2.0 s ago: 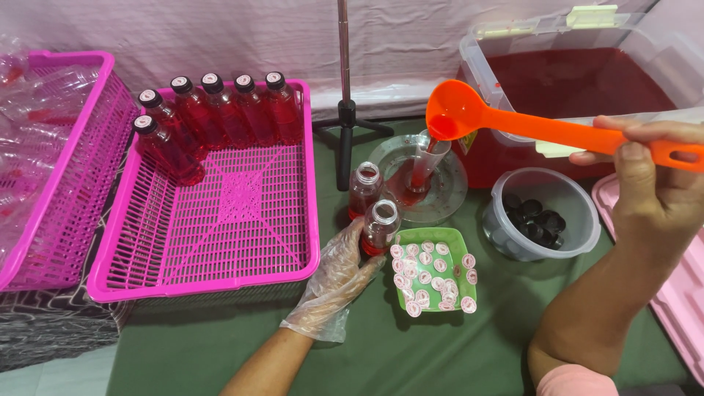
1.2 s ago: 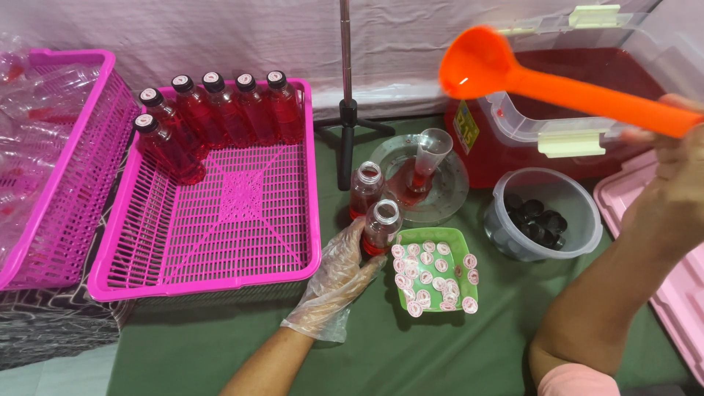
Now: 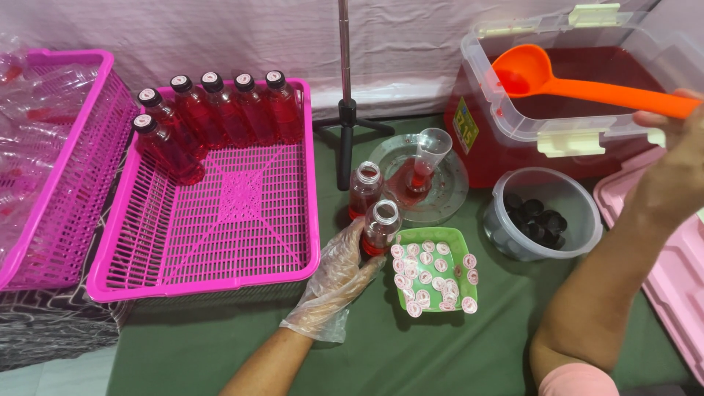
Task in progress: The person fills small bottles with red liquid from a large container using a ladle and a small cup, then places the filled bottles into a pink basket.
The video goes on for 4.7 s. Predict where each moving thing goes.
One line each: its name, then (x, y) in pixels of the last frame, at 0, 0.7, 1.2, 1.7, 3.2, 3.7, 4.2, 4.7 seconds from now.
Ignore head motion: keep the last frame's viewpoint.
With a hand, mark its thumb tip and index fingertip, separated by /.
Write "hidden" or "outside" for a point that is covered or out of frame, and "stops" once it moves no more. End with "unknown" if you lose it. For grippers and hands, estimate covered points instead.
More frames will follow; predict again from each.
orange plastic ladle: (594, 92) (569, 103) (538, 124) (530, 131) (564, 97) (602, 93) (601, 92) (547, 122)
right hand: outside/(687, 98) (690, 139)/(673, 108) (646, 122)/(642, 117) (615, 142)/(620, 140) (636, 100)/(639, 97) outside/(696, 97) outside (679, 122)/(668, 117)

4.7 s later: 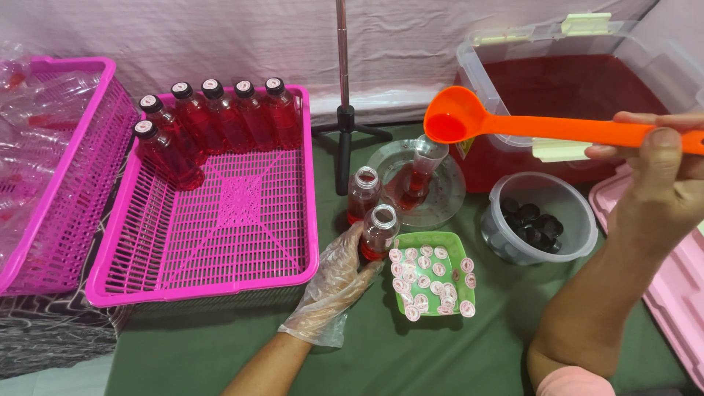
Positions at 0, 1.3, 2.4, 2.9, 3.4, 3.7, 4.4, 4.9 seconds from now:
orange plastic ladle: (541, 128) (522, 142) (567, 107) (600, 100) (588, 104) (552, 119) (544, 130) (545, 128)
right hand: (668, 127)/(657, 123) (596, 158)/(604, 155) (644, 105)/(647, 104) outside/(703, 103) outside outside/(682, 117) (651, 136)/(645, 128) (646, 157)/(644, 156)

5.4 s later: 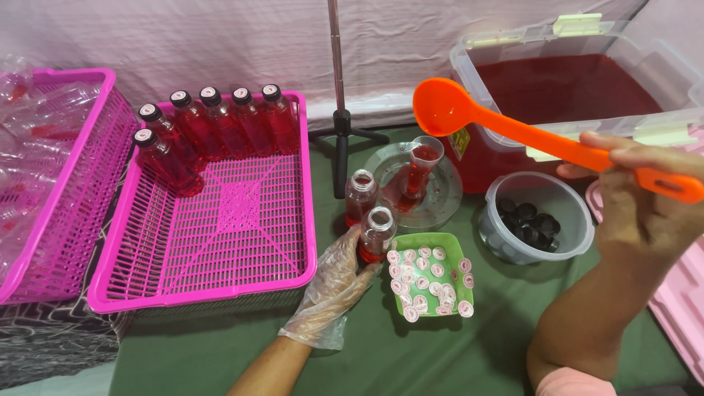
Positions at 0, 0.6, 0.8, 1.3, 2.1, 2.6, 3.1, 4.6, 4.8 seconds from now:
orange plastic ladle: (528, 135) (604, 93) (569, 104) (576, 104) (550, 115) (533, 129) (528, 131) (522, 137) (524, 136)
right hand: (615, 160)/(621, 160) (688, 116)/(678, 106) (638, 104)/(639, 104) (686, 107)/(679, 101) (693, 123)/(675, 114) (632, 127)/(635, 124) (624, 130)/(623, 125) (610, 151)/(618, 148) (616, 147)/(622, 145)

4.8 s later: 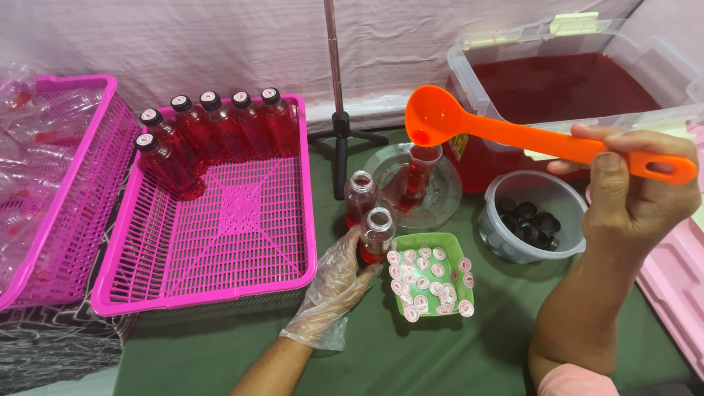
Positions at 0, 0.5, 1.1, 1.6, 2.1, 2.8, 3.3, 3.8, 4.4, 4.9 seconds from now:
orange plastic ladle: (519, 136) (537, 120) (553, 107) (551, 109) (544, 114) (541, 116) (542, 115) (556, 108) (607, 89) (576, 95)
right hand: (610, 146)/(616, 144) (644, 139)/(641, 133) (664, 136)/(657, 127) (656, 134)/(653, 126) (638, 132)/(642, 126) (635, 132)/(636, 124) (639, 132)/(638, 123) (670, 131)/(659, 122) (699, 123)/(686, 108) (654, 101)/(660, 102)

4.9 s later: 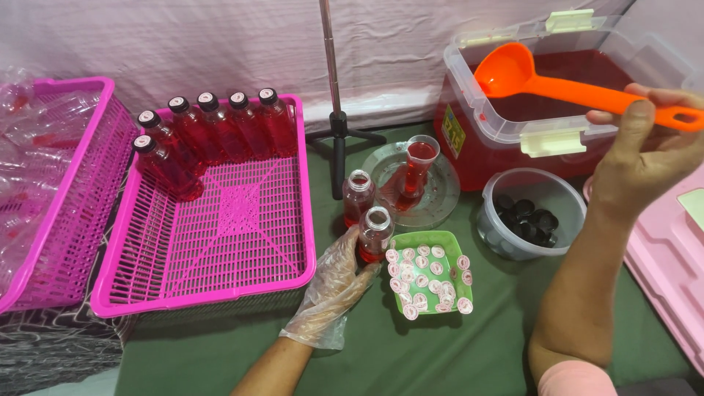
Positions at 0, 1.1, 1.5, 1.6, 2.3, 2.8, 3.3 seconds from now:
orange plastic ladle: (570, 92) (512, 106) (511, 107) (511, 108) (505, 106) stops
right hand: (647, 98)/(653, 98) (526, 129)/(535, 121) (521, 141)/(533, 122) (519, 145)/(532, 120) (485, 161)/(495, 136) (454, 176)/(465, 126) (411, 181)/(438, 115)

